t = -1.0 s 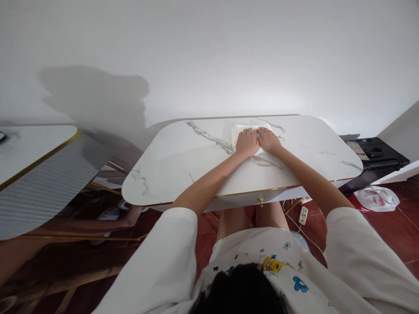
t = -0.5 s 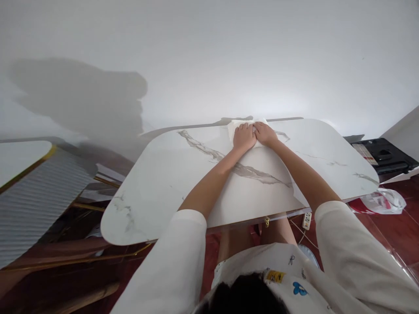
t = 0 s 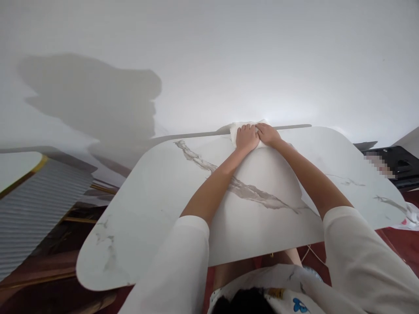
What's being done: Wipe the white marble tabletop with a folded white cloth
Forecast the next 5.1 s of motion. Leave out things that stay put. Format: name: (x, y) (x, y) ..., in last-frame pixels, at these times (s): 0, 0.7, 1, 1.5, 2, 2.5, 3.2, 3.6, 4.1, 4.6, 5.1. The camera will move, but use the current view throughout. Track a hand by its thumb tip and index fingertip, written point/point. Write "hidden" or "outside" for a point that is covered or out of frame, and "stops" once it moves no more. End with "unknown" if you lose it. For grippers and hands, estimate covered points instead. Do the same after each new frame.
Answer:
white cloth: (249, 133) (258, 134) (262, 141) (262, 165) (264, 209) (277, 184) (260, 142) (256, 136) (268, 133) (272, 145) (274, 171)
left hand: (255, 132)/(256, 130) (264, 134)/(264, 131) (266, 143)/(266, 138) (266, 166)/(267, 156) (272, 216)/(269, 193) (284, 188)/(282, 172) (266, 142)/(264, 138) (264, 135)/(264, 132) (277, 133)/(276, 130) (280, 146)/(279, 140) (283, 173)/(282, 163)
right hand: (258, 129)/(253, 128) (266, 132)/(261, 128) (268, 139)/(263, 135) (271, 161)/(266, 154) (276, 211)/(266, 192) (287, 182)/(279, 169) (268, 139)/(261, 136) (267, 133)/(260, 130) (278, 131)/(272, 127) (282, 143)/(276, 136) (284, 167)/(279, 158)

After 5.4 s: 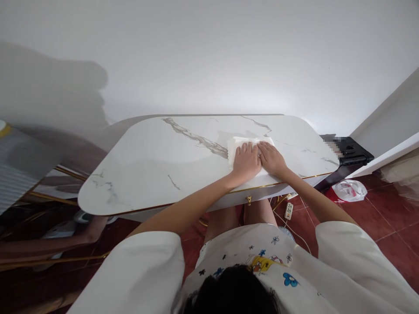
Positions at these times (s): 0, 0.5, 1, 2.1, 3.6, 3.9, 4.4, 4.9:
white cloth: (253, 158) (264, 167) (264, 147) (250, 119) (266, 145) (269, 160) (281, 166) (272, 142)
left hand: (257, 155)/(256, 148) (272, 169)/(270, 158) (271, 146)/(270, 141) (258, 118)/(256, 116) (274, 145)/(271, 139) (276, 160)/(274, 150) (291, 167)/(287, 156) (279, 140)/(278, 137)
right hand: (260, 152)/(256, 145) (273, 165)/(268, 156) (271, 143)/(267, 138) (258, 117)/(253, 115) (274, 143)/(270, 137) (278, 157)/(272, 149) (291, 163)/(284, 154) (281, 139)/(275, 133)

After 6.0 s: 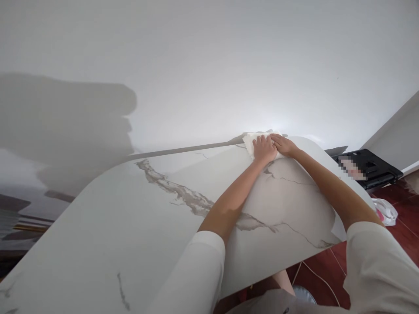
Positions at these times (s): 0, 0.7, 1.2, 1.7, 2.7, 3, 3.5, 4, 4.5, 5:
white cloth: (262, 144) (274, 159) (289, 184) (301, 205) (287, 160) (278, 151) (271, 142) (283, 149) (298, 174) (311, 208)
left hand: (272, 143)/(269, 140) (285, 158)/(280, 152) (303, 187)/(296, 175) (320, 214)/(307, 193) (298, 162)/(294, 154) (288, 152)/(286, 146) (282, 142)/(279, 138) (294, 150)/(290, 144) (313, 179)/(305, 167) (334, 216)/(322, 195)
right hand: (273, 142)/(266, 137) (284, 155)/(277, 148) (301, 181)/(293, 170) (314, 203)/(301, 188) (299, 158)/(292, 150) (290, 149)/(283, 143) (282, 140)/(277, 136) (294, 147)/(288, 142) (311, 173)/(302, 164) (330, 208)/(315, 191)

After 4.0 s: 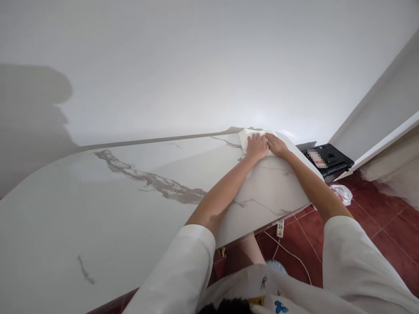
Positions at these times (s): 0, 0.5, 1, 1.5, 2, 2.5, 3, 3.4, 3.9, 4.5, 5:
white cloth: (257, 142) (268, 163) (277, 190) (285, 175) (264, 149) (252, 136) (255, 134) (260, 136) (272, 156) (280, 179) (296, 175)
left hand: (265, 143)/(263, 138) (279, 166)/(274, 156) (293, 194)/(285, 178) (299, 176)/(293, 165) (272, 150)/(271, 144) (260, 136)/(260, 133) (263, 131)/(262, 129) (270, 136)/(268, 133) (282, 156)/(279, 151) (293, 180)/(287, 170) (310, 176)/(306, 167)
right hand: (267, 140)/(262, 136) (279, 162)/(272, 155) (291, 188)/(281, 176) (297, 170)/(289, 163) (274, 148)/(269, 142) (263, 136)/(258, 131) (266, 131)/(261, 128) (271, 135)/(267, 130) (282, 155)/(277, 147) (291, 176)/(285, 166) (310, 171)/(301, 163)

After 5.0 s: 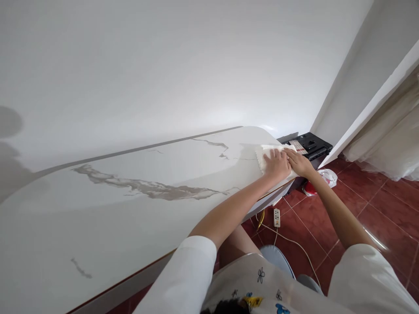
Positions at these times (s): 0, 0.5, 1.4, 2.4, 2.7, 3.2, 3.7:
white cloth: (276, 163) (267, 146) (239, 132) (189, 164) (185, 177) (133, 182) (106, 205)
left hand: (287, 161)/(284, 154) (275, 144)/(274, 139) (245, 132)/(246, 128) (193, 163)/(195, 157) (154, 175)/(154, 167) (73, 174)/(66, 176) (26, 167)/(1, 179)
right hand: (288, 157)/(280, 152) (277, 142)/(271, 138) (249, 130)/(245, 127) (202, 155)/(199, 146) (204, 158)/(204, 153) (149, 148)/(150, 148) (115, 126)/(107, 122)

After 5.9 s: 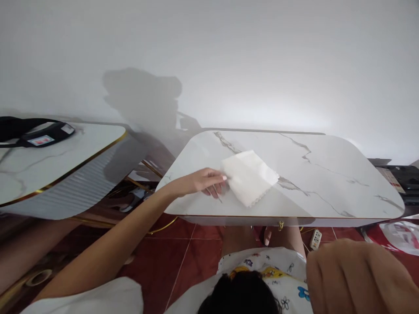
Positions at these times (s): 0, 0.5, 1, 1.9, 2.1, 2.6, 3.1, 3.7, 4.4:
white cloth: (249, 177) (242, 173) (244, 174) (208, 197) (180, 199) (186, 169) (199, 144) (217, 136) (212, 155)
left hand: (229, 182)/(223, 188) (223, 166)/(220, 167) (238, 169)/(243, 161) (204, 188)/(207, 174) (171, 191)/(180, 177) (181, 163)/(186, 155) (194, 138)/(198, 137) (214, 130)/(217, 132) (209, 148)/(214, 142)

